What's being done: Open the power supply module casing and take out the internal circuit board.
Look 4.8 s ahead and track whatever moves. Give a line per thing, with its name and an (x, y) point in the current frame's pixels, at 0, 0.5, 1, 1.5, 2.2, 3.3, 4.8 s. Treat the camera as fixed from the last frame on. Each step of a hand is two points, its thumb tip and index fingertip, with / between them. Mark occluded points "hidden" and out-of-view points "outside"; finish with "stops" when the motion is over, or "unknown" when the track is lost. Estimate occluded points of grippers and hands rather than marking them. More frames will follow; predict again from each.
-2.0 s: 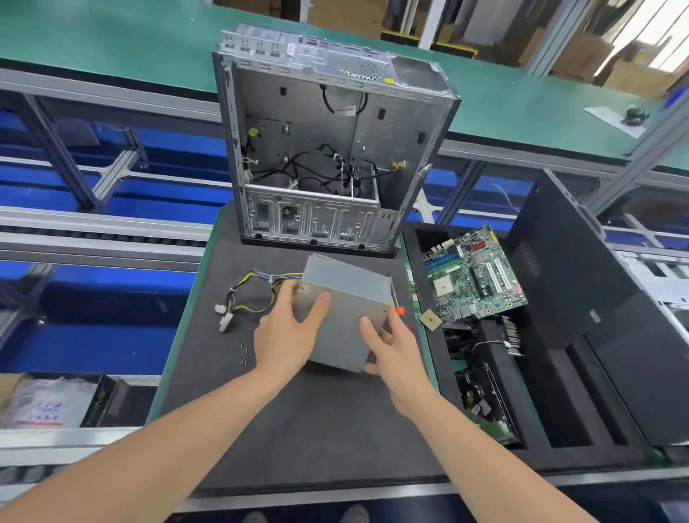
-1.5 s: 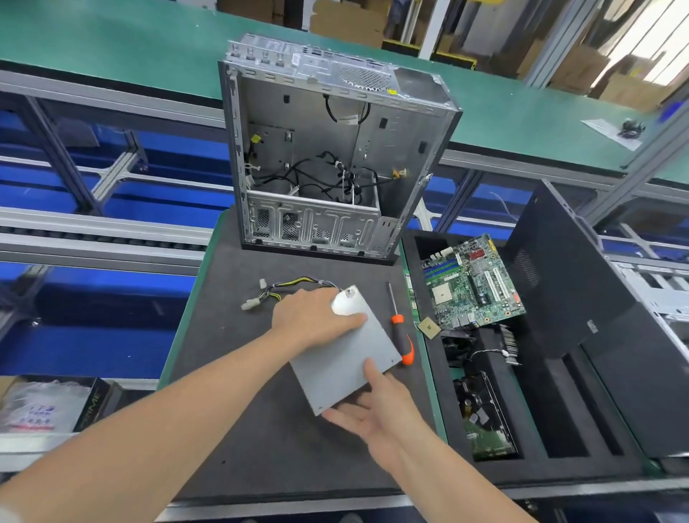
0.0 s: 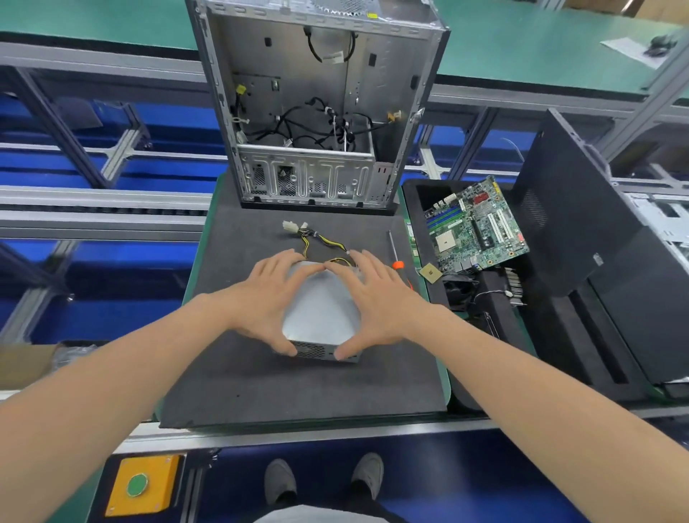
gray metal power supply cover: (322, 308) (319, 298) (319, 248) (265, 220) (242, 242) (263, 240) (263, 240)
left hand: (296, 357)/(321, 264) (296, 338)/(321, 268) (279, 250)/(300, 204) (208, 182)/(250, 222) (196, 210)/(211, 239) (292, 264)/(302, 261) (305, 274)/(311, 280)
right hand: (335, 356)/(331, 262) (340, 337)/(324, 259) (347, 242)/(336, 237) (306, 188)/(309, 204) (273, 206)/(288, 223) (319, 282)/(316, 270) (392, 285)/(409, 265)

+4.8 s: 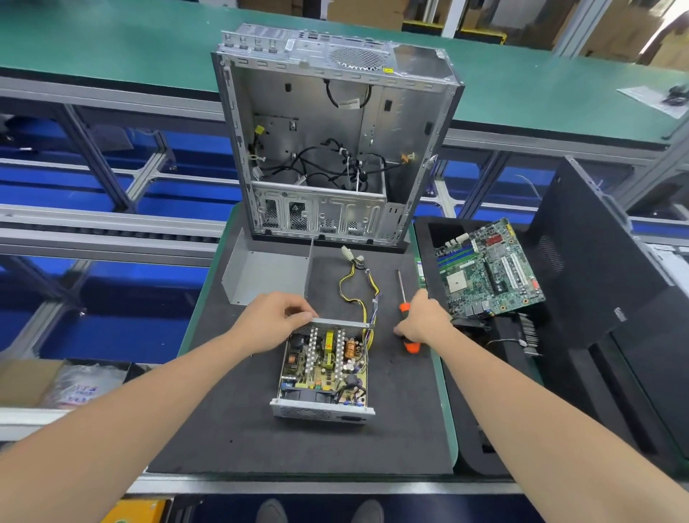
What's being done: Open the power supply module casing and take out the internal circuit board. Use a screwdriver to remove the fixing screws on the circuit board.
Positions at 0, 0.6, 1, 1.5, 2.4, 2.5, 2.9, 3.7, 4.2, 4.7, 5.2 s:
orange and black screwdriver: (406, 314) (343, 263) (284, 272) (255, 296) (262, 301) (262, 301) (263, 301) (267, 299) stops
left hand: (309, 314)/(315, 320) (257, 286)/(264, 269) (269, 309)/(276, 306) (262, 336)/(280, 326) (270, 335)/(283, 331) (270, 336)/(280, 331) (271, 336)/(281, 335) (285, 331)/(297, 323) (289, 323)/(302, 314) (289, 323)/(291, 328) (290, 323)/(297, 318)
right hand: (399, 328)/(418, 308) (357, 263)/(349, 265) (296, 254)/(310, 250) (259, 282)/(276, 270) (271, 289)/(285, 281) (271, 288)/(285, 280) (272, 289)/(284, 281) (281, 304)/(280, 294) (279, 281)/(299, 282) (277, 278)/(289, 279) (276, 282)/(285, 280)

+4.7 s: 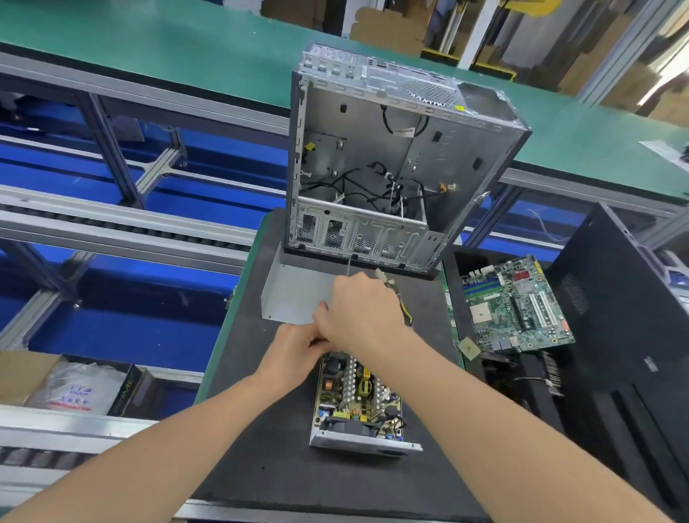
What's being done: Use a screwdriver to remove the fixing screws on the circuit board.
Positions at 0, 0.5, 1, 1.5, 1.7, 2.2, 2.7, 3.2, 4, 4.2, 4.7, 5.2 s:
left hand: (327, 346)/(331, 351) (329, 346)/(337, 342) (331, 344)/(339, 338) (332, 343)/(340, 337) (331, 344)/(339, 339) (333, 345)/(340, 340) (333, 344)/(340, 338) (331, 345)/(338, 340) (332, 343)/(340, 338) (324, 345)/(332, 346) (331, 344)/(339, 339) (334, 348)/(342, 338)
right hand: (329, 302)/(341, 304) (329, 305)/(339, 304) (327, 316)/(338, 311) (334, 318)/(344, 314) (327, 305)/(343, 299) (327, 314)/(338, 313) (326, 315)/(337, 313) (328, 311)/(336, 311) (331, 321)/(339, 315) (329, 297)/(346, 301) (324, 300)/(350, 306) (335, 328)/(340, 317)

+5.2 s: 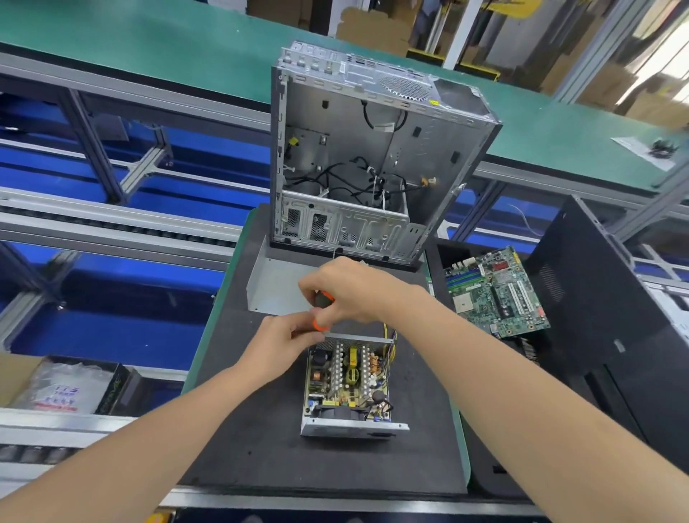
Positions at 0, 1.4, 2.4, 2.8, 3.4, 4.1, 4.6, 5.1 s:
left hand: (319, 336)/(326, 327) (320, 330)/(327, 321) (319, 326)/(326, 323) stops
right hand: (318, 315)/(322, 304) (317, 309)/(325, 296) (309, 321)/(317, 300) (315, 309)/(322, 297) (314, 301)/(324, 292) (314, 299)/(325, 291) (302, 307)/(320, 290) (304, 332)/(311, 315)

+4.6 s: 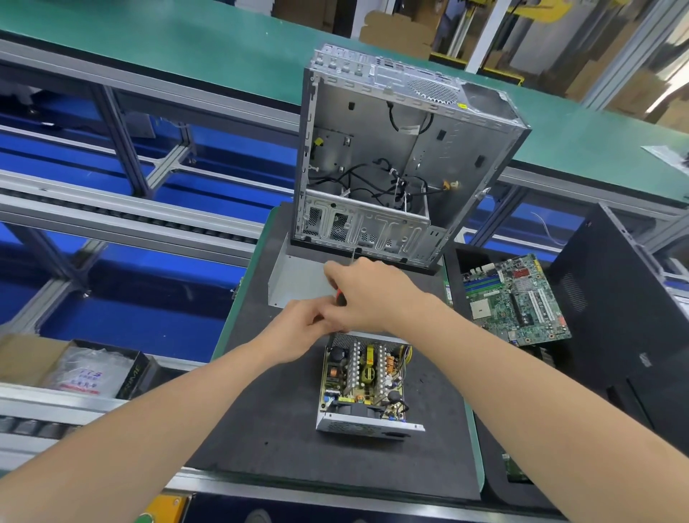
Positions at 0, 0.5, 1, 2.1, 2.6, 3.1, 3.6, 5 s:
orange and black screwdriver: (340, 307) (341, 310) (342, 318) (341, 309) (338, 307) (337, 321) (339, 315) (348, 312)
left hand: (342, 319)/(347, 321) (341, 322)/(344, 322) (342, 320)/(348, 315) (341, 317)/(345, 314) (344, 318)/(348, 314) (338, 331)/(343, 325) (307, 340)/(320, 329) (303, 339)/(308, 328)
right hand: (324, 304)/(342, 288) (324, 328)/(332, 312) (335, 308)/(336, 298) (319, 325)/(328, 303) (328, 318)/(332, 301) (330, 292)/(343, 288) (337, 306)/(335, 299) (348, 301)/(348, 295)

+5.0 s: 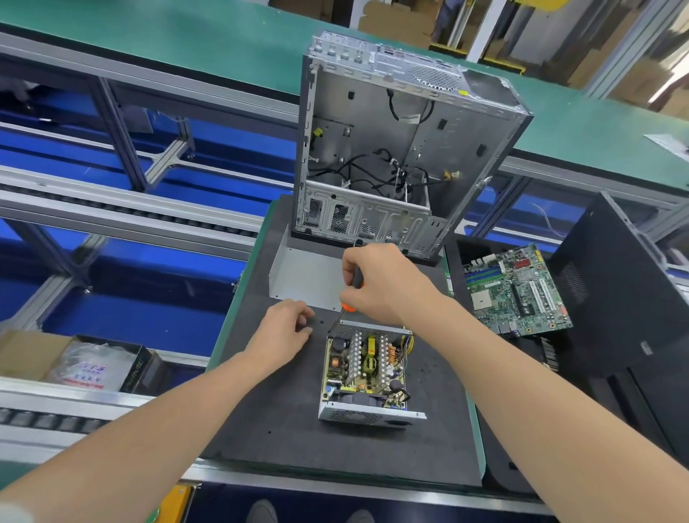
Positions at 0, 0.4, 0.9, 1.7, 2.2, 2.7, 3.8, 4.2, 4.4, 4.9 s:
orange and black screwdriver: (350, 302) (358, 299) (338, 309) (346, 337) (342, 352) (330, 368) (334, 359) (336, 355) (330, 356) hidden
left hand: (304, 330)/(309, 319) (323, 319)/(321, 322) (283, 351)/(282, 349) (316, 371)/(334, 375) (307, 373)/(328, 379) (319, 376)/(331, 380) (321, 372)/(336, 384) (334, 375)/(343, 387) (338, 376)/(339, 390) (340, 375)/(333, 396)
right hand: (349, 291)/(350, 285) (355, 289)/(358, 284) (337, 299)/(342, 293) (339, 337)/(342, 334) (327, 348)/(336, 347) (329, 359)/(326, 350) (326, 330)/(341, 331) (328, 364)/(336, 351) (324, 359)/(331, 350) (322, 324)/(346, 333)

